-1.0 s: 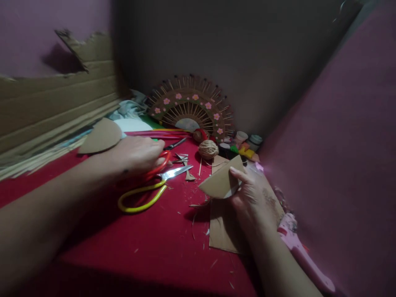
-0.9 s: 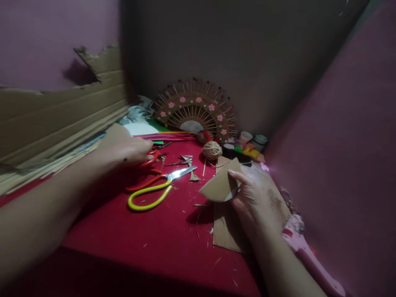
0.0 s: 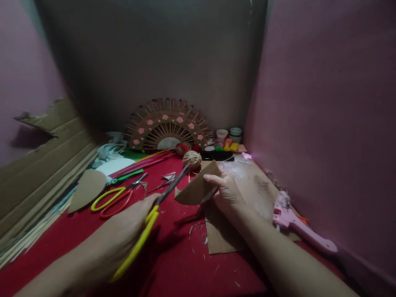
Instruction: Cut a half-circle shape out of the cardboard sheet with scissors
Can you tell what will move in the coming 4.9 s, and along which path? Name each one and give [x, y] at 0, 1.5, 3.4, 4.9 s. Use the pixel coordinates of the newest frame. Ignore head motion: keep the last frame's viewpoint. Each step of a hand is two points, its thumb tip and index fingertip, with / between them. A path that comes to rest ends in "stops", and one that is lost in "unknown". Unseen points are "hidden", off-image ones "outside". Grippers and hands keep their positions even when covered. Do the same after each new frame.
half-circle cardboard piece: [198, 186] [199, 189] [203, 190] [200, 194]
larger scissors with red and yellow handles: [153, 214] [169, 209] hidden [176, 209]

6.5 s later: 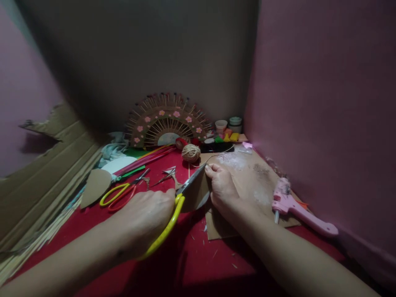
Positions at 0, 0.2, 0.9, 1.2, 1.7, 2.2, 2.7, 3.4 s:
half-circle cardboard piece: [197, 192] [197, 193] [197, 194] [196, 196] [191, 194] [191, 186] [193, 181] [186, 195]
larger scissors with red and yellow handles: [178, 200] [180, 200] [179, 199] [179, 199] [162, 180] [163, 181] [166, 184] [158, 182]
right hand: [203, 167]/[205, 171] [204, 166]/[206, 171] [203, 168]/[207, 173] [202, 170]/[206, 174] [201, 170]/[204, 174] [202, 167]/[205, 165] [188, 181]/[190, 171] [183, 194]/[185, 178]

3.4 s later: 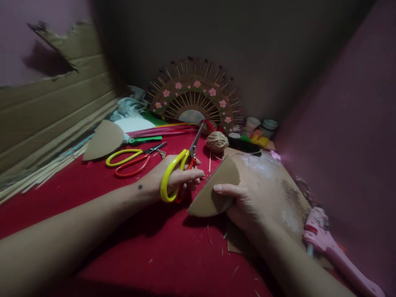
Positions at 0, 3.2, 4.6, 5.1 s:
half-circle cardboard piece: [215, 189] [249, 163] stops
larger scissors with red and yellow handles: [184, 161] hidden [191, 184] [192, 183]
right hand: [215, 187]/[215, 168] [237, 167]/[241, 151] [234, 170]/[237, 156] [235, 169]/[239, 154]

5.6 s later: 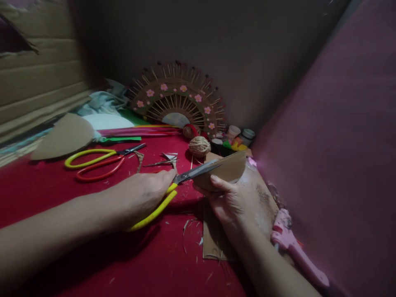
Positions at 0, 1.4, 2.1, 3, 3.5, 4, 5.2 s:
half-circle cardboard piece: [223, 171] [219, 173] [216, 175] [214, 176] [215, 174] [215, 182] [232, 166]
larger scissors with red and yellow handles: [171, 188] [171, 191] [173, 191] [174, 192] [165, 172] hidden hidden
left hand: [171, 191]/[175, 185] [167, 194]/[168, 195] [168, 196]/[171, 192] [166, 204]/[174, 193] [167, 183]/[168, 180] unknown
right hand: [211, 177]/[215, 162] [207, 179]/[212, 164] [205, 180]/[211, 160] [202, 182]/[209, 161] [205, 181]/[210, 162] [199, 183]/[202, 176] [224, 167]/[231, 157]

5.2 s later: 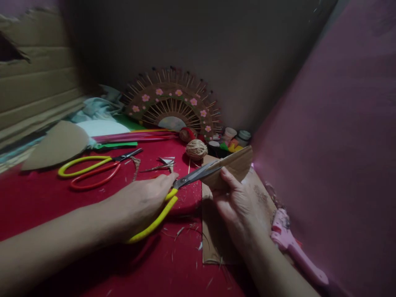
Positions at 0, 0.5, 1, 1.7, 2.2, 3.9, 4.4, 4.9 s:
half-circle cardboard piece: [229, 168] [228, 169] [226, 170] [225, 172] [219, 174] [227, 170] stops
larger scissors with red and yellow handles: hidden hidden [170, 195] [171, 197] [172, 196] [167, 188] [168, 191] [169, 194]
right hand: [222, 169]/[228, 159] [221, 168]/[227, 158] [219, 170]/[226, 160] [216, 171]/[223, 166] [212, 175]/[217, 167] [223, 166]/[229, 156] [225, 166]/[228, 158] [223, 168]/[226, 161]

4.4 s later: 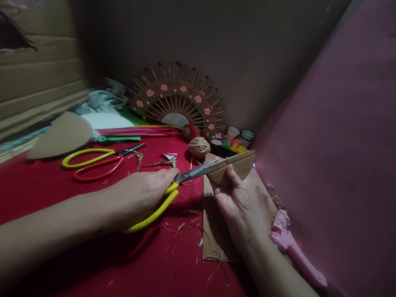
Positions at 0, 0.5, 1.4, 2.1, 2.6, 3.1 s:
half-circle cardboard piece: [231, 168] [230, 168] [223, 172] [212, 177] stops
larger scissors with red and yellow handles: [170, 186] [171, 189] [172, 188] [172, 172] [170, 180] [170, 176]
right hand: [228, 164]/[231, 156] [226, 166]/[229, 160] [217, 170]/[226, 159] [208, 180]/[209, 175] [210, 184]/[205, 180] [206, 181]/[208, 172]

